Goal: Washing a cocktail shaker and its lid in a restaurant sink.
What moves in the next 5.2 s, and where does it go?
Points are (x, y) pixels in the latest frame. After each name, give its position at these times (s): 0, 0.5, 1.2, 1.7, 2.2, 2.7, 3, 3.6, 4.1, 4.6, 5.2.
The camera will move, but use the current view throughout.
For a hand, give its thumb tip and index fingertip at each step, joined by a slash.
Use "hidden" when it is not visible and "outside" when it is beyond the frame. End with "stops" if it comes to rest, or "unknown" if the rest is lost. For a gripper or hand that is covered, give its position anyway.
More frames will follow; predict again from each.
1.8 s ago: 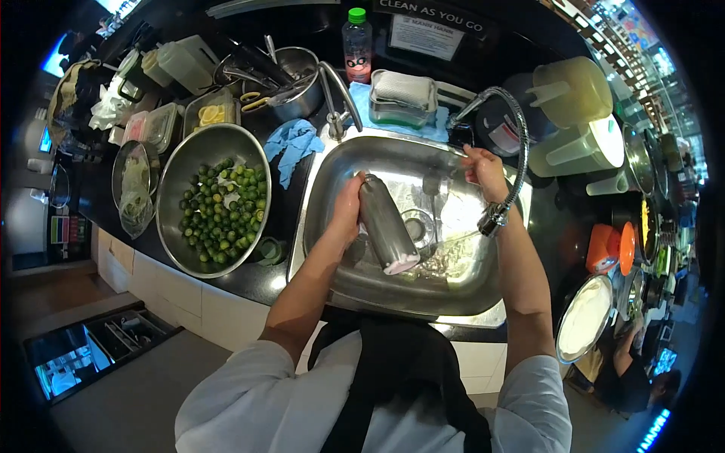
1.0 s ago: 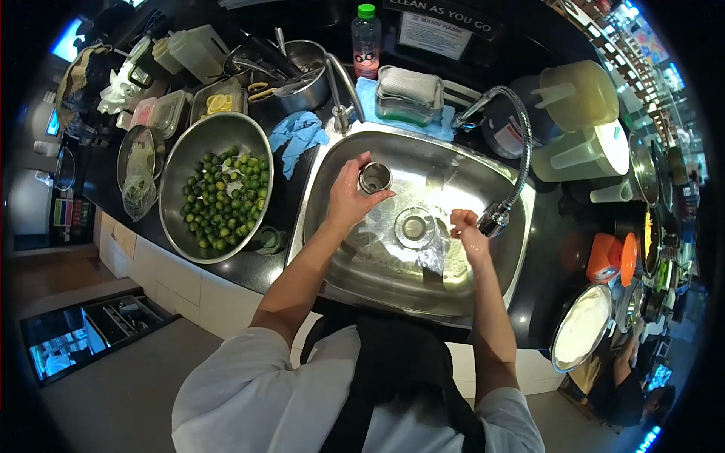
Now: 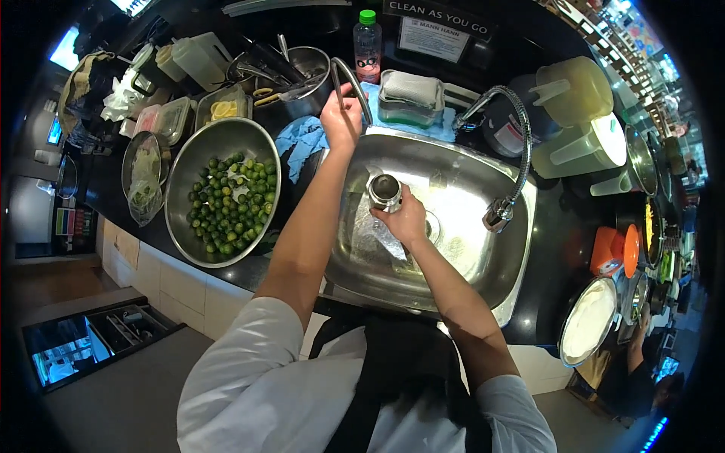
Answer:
stainless steel shaker bottle: (385, 194) (383, 189) (391, 195) (385, 220) (412, 245) (461, 268) (429, 240) (388, 203) (381, 198) stops
left hand: (365, 96)/(351, 89) (377, 116)/(339, 101) (372, 125)/(347, 112) (374, 126)/(349, 113) (375, 123)/(350, 111) (386, 171)/(396, 179) (381, 201)/(381, 200) (349, 252)/(348, 239) (345, 255)/(344, 251) (353, 249)/(351, 242) (364, 262)/(348, 259)
right hand: (372, 212)/(394, 185) (372, 209)/(393, 183) (383, 214)/(400, 192) (380, 226)/(393, 202) (401, 231)/(406, 233) (442, 257)/(456, 256) (415, 240)/(437, 218) (373, 207)/(397, 180) (439, 268)/(442, 269) (444, 268)/(455, 260) (445, 269)/(450, 269)

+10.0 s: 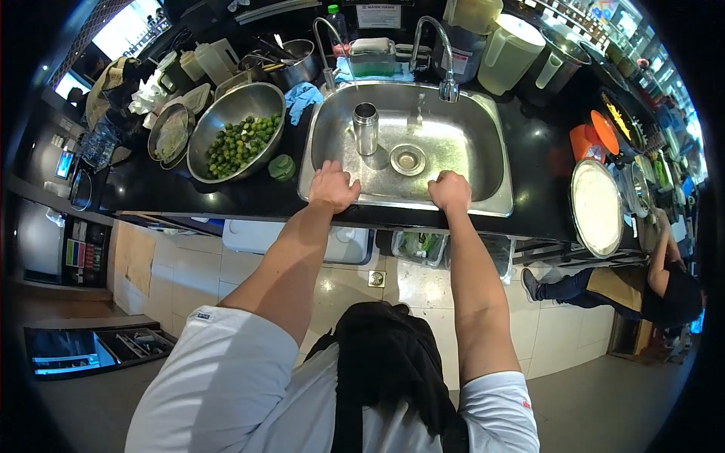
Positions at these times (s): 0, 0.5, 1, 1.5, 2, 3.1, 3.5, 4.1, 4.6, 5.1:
green shaker lid: (282, 168) (282, 168) (282, 168) (282, 171) (287, 168) (447, 169) stops
left hand: (358, 181)/(344, 181) (358, 184)/(345, 187) (334, 172)/(329, 169) (299, 176)/(264, 181) (302, 177)/(274, 174) (353, 84)/(329, 75) (352, 85)/(328, 75) unknown
right hand: (434, 184)/(439, 185) (434, 184)/(438, 185) (433, 182)/(438, 183) (434, 184)/(439, 191) (338, 169)/(347, 163) (441, 184)/(459, 164) (437, 186)/(453, 166) stops

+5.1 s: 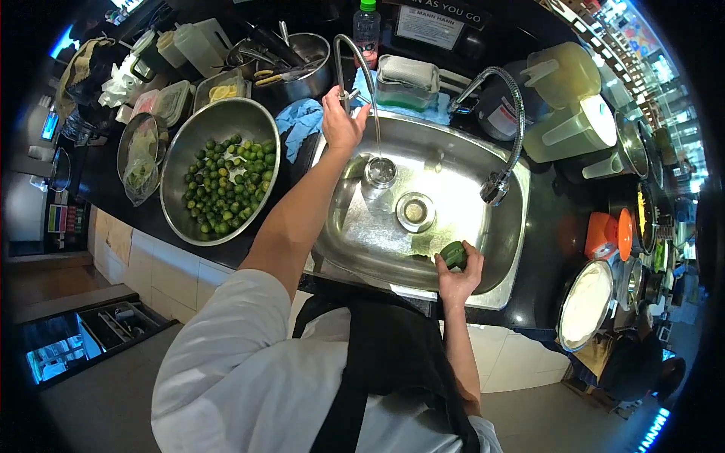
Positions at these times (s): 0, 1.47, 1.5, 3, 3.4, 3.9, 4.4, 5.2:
stainless steel shaker bottle: (378, 177) (378, 177) (378, 177) (396, 228) (397, 232) (409, 253) (418, 278) (254, 355)
green shaker lid: (453, 255) (443, 251) (442, 251) (409, 219) (406, 230) (414, 258) (425, 297) (238, 364)
left hand: (369, 107)/(339, 88) (356, 141)/(341, 122) (355, 164)/(344, 136) (401, 242)/(404, 204) (406, 252)/(413, 214) (407, 277)/(425, 244) (426, 295)/(422, 247) (264, 359)/(237, 341)
right hand: (440, 257)/(464, 243) (432, 256)/(447, 237) (432, 255)/(447, 236) (395, 233)/(422, 199) (396, 247)/(396, 216) (393, 264)/(400, 233) (405, 314)/(419, 273) (249, 379)/(216, 348)

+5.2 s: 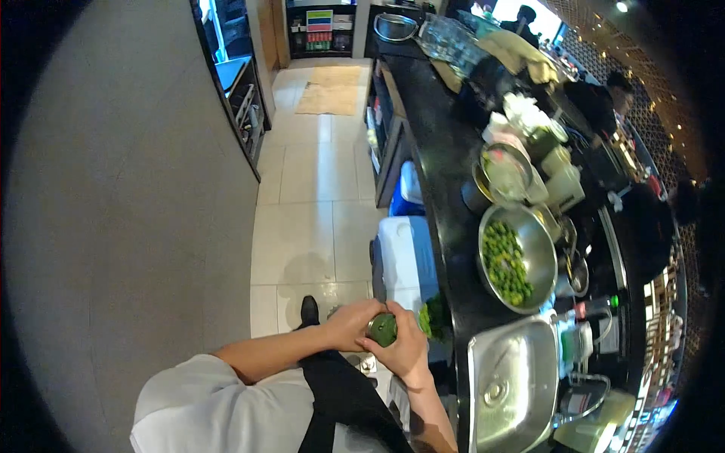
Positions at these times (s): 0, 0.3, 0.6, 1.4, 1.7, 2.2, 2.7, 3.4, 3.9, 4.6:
stainless steel shaker bottle: (374, 332) (316, 234) (340, 175) (337, 83) (349, 63) (341, 42) (325, 27) (290, 22) (258, 27) (206, 48)
green shaker lid: (384, 328) (324, 216) (350, 166) (336, 77) (350, 60) (340, 41) (324, 26) (286, 24) (255, 29) (203, 51)
wooden swing door with narrow window: (270, 34) (270, 34) (270, 34) (270, 34) (270, 34) (270, 34) (270, 34) (233, 7) (217, 17) (195, 17)
left hand: (374, 342)/(385, 312) (333, 246)/(329, 216) (344, 183)/(339, 150) (276, 102)/(275, 102) (302, 37)/(310, 33) outside outside (237, 17)/(229, 16) (214, 22)/(206, 23) (189, 46)/(188, 46)
right hand: (363, 341)/(395, 302) (313, 266)/(348, 222) (322, 193)/(349, 175) (329, 87)/(339, 81) (341, 68)/(353, 63) (334, 46)/(343, 42) (320, 30)/(327, 27) (288, 26)/(285, 24) (259, 31)/(253, 29) (207, 51)/(201, 51)

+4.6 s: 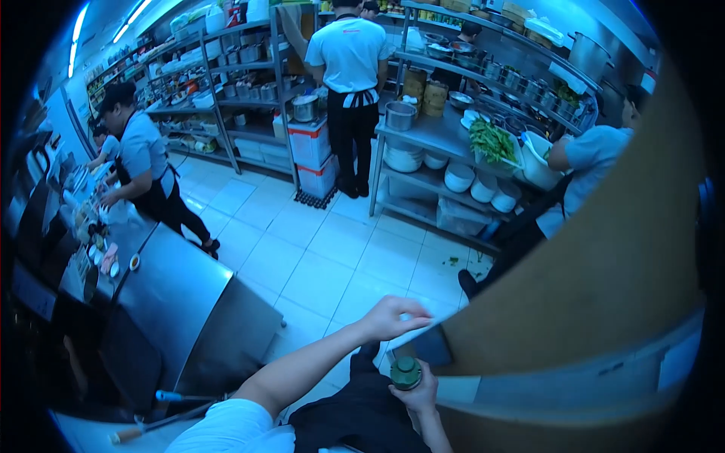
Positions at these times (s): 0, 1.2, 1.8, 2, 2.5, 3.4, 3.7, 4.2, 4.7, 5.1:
stainless steel shaker bottle: (407, 383) (452, 247) (439, 250) (438, 257) (444, 297) (563, 319) (591, 321) (601, 333) (605, 364) (612, 365)
green shaker lid: (406, 370) (470, 245) (450, 253) (449, 260) (454, 301) (569, 321) (596, 319) (605, 332) (607, 366) (614, 366)
wooden swing door with narrow window: (589, 317) hidden (532, 226) (532, 226) (532, 226) (532, 226) hidden hidden hidden hidden
white paper towel: hidden (415, 47) (431, 40) (457, 107) (558, 122) (664, 230) hidden hidden hidden hidden
left hand: (421, 321)/(426, 318) (416, 39)/(417, 37) (429, 41)/(427, 40) (460, 97)/(463, 103) (561, 101)/(562, 115) (665, 208)/(665, 220) (683, 236)/(681, 250) (686, 245)/(685, 255) (689, 255)/(689, 262) (696, 273)/(695, 280)
right hand: (391, 384)/(412, 361) (448, 242)/(471, 247) (433, 243)/(450, 255) (433, 250)/(448, 264) (445, 287)/(457, 308) (560, 313)/(571, 325) (587, 315)/(594, 327) (599, 327)/(605, 338) (605, 357)/(607, 370) (611, 358)/(613, 370)

